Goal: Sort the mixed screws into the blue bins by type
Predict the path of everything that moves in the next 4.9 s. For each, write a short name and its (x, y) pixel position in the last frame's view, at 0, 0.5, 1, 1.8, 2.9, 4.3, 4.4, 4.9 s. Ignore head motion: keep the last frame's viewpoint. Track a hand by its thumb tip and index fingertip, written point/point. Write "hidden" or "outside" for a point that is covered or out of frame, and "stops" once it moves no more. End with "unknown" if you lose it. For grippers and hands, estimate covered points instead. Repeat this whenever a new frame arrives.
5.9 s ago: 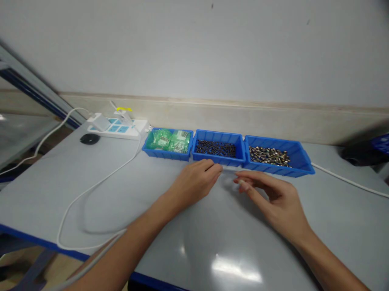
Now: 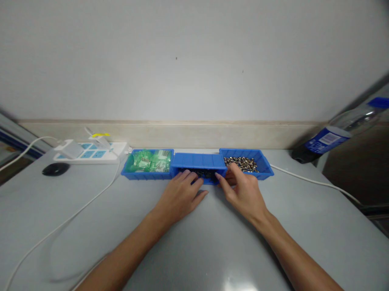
blue plastic bin: (199, 166) (200, 167) (201, 152) (195, 160) (195, 150) (196, 160) stops
bunch of black screws: (204, 175) (207, 193) stops
left hand: (206, 192)/(201, 186) (208, 197)/(202, 195) (191, 186)/(191, 187) (202, 192)/(197, 179) (211, 186)/(191, 168) (200, 179)/(208, 171) (196, 175)/(207, 170) (206, 181)/(204, 164)
right hand: (219, 177)/(224, 180) (222, 181)/(227, 185) (220, 164)/(236, 169) (211, 153)/(216, 152) (213, 160)/(210, 159) (225, 169)/(223, 160) (235, 180)/(237, 167) (249, 175)/(263, 179)

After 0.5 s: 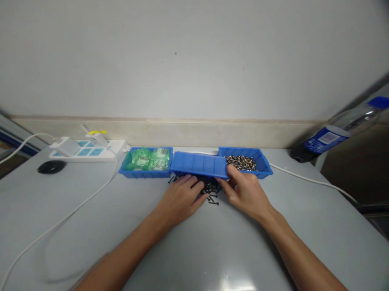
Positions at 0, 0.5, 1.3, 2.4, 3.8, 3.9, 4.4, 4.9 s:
blue plastic bin: (199, 165) (200, 149) (194, 157) (195, 147) (196, 158) stops
blue plastic bin: (245, 162) (245, 162) (245, 162) (245, 162) (245, 162) (243, 162) (249, 158) (177, 180)
bunch of shiny metal screws: (241, 162) (241, 162) (241, 162) (241, 162) (241, 162) (237, 162) (245, 155) (187, 187)
left hand: (207, 195)/(201, 193) (190, 184)/(190, 185) (201, 190)/(196, 177) (211, 184)/(190, 166) (200, 177)/(207, 169) (196, 173)/(206, 169) (206, 179)/(204, 162) (189, 208)/(178, 157)
right hand: (221, 179)/(226, 183) (220, 162)/(236, 167) (210, 151)/(215, 150) (213, 158)/(209, 157) (225, 167)/(223, 158) (234, 178)/(237, 165) (249, 173)/(263, 178) (193, 216)/(202, 187)

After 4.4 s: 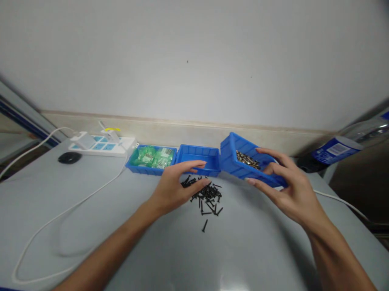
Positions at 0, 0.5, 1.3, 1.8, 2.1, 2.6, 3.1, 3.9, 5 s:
blue plastic bin: (250, 163) (180, 178) (197, 172) (178, 168) (166, 165) (188, 177) (248, 170) (244, 167) (244, 167)
bunch of shiny metal screws: (247, 160) (190, 186) (203, 210) stops
left hand: (208, 180)/(206, 164) (190, 204)/(182, 157) (204, 203)/(188, 143) (184, 186)/(175, 148) (160, 177)/(160, 153) (203, 212)/(169, 148) (205, 195)/(204, 175) (204, 197)/(205, 176) (209, 204)/(206, 179)
right hand: (250, 178)/(264, 183) (193, 214)/(204, 187) (188, 211)/(193, 180) (188, 214)/(196, 177) (202, 200)/(205, 175) (211, 206)/(201, 203) (255, 185)/(246, 180) (255, 179)/(244, 169) (244, 185)/(235, 179)

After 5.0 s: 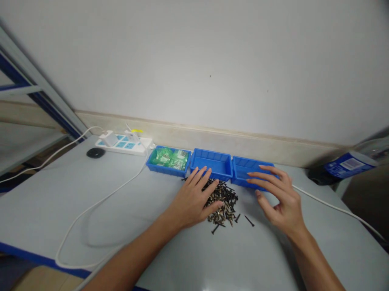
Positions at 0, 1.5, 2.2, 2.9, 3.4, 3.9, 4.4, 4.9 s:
blue plastic bin: (169, 161) (170, 168) (212, 182) (210, 180) (187, 172) (166, 168) (171, 167) (164, 154)
bunch of green screw packets: (170, 158) (164, 164) (199, 179) (239, 196) (212, 195) stops
left hand: (222, 205)/(219, 182) (174, 180)/(174, 159) (211, 205)/(205, 156) (209, 200)/(210, 156) (194, 175)/(185, 150) (166, 168)/(167, 164) (166, 174)/(156, 156) (153, 168)/(138, 150)
right hand: (256, 190)/(248, 183) (186, 184)/(175, 160) (212, 205)/(219, 178) (236, 209)/(236, 185) (232, 212)/(226, 198) (231, 202)/(226, 199) (228, 191)/(224, 180) (174, 170)/(178, 171)

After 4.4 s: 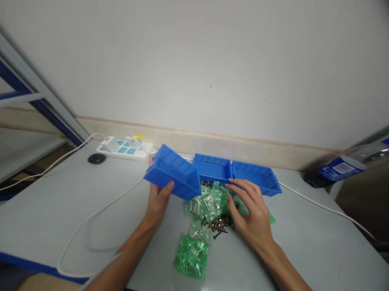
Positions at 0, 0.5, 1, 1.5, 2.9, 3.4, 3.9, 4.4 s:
blue plastic bin: (174, 173) (167, 160) (173, 162) stops
bunch of green screw packets: (210, 207) (210, 207) (210, 207) (210, 207) (214, 218) (217, 214) (216, 214) (220, 214)
left hand: (170, 180)/(159, 162) (157, 175)/(143, 157) (176, 183)/(178, 169) (194, 200)/(202, 185) (211, 196)/(216, 188) (207, 195)/(210, 195) (205, 196)/(208, 194) (209, 200)/(213, 200)
right hand: (229, 196)/(225, 186) (177, 176)/(180, 176) (192, 167)/(191, 160) (244, 177)/(244, 170) (215, 220)/(218, 196) (231, 237)/(230, 205) (229, 233)/(223, 211) (226, 201)/(225, 194)

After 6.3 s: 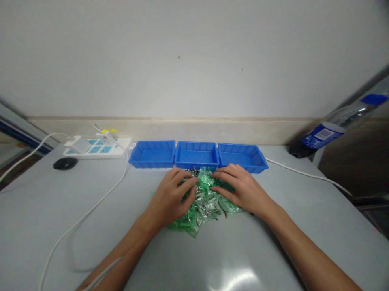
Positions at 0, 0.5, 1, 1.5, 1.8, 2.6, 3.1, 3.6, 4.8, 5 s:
small green screw packet: hidden hidden (228, 183) (226, 179) (206, 184) (183, 159) (151, 158) stops
small green screw packet: hidden hidden hidden hidden hidden hidden (236, 184) hidden (232, 179) (227, 177)
left hand: (194, 187)/(201, 182) (193, 187)/(200, 183) (196, 189)/(203, 185) (198, 191)/(204, 186) (201, 192)/(192, 182) (182, 172)/(181, 166) (177, 170)/(183, 165) (184, 182)/(187, 178) (201, 188)/(208, 183) (203, 188)/(209, 182)
right hand: (214, 189)/(211, 179) (225, 205)/(221, 182) (222, 204)/(215, 177) (220, 191)/(223, 174) (213, 190)/(211, 175) (215, 178)/(219, 170) (218, 178)/(217, 175) (198, 189)/(198, 179) (248, 183)/(245, 183) (237, 182)/(238, 175)

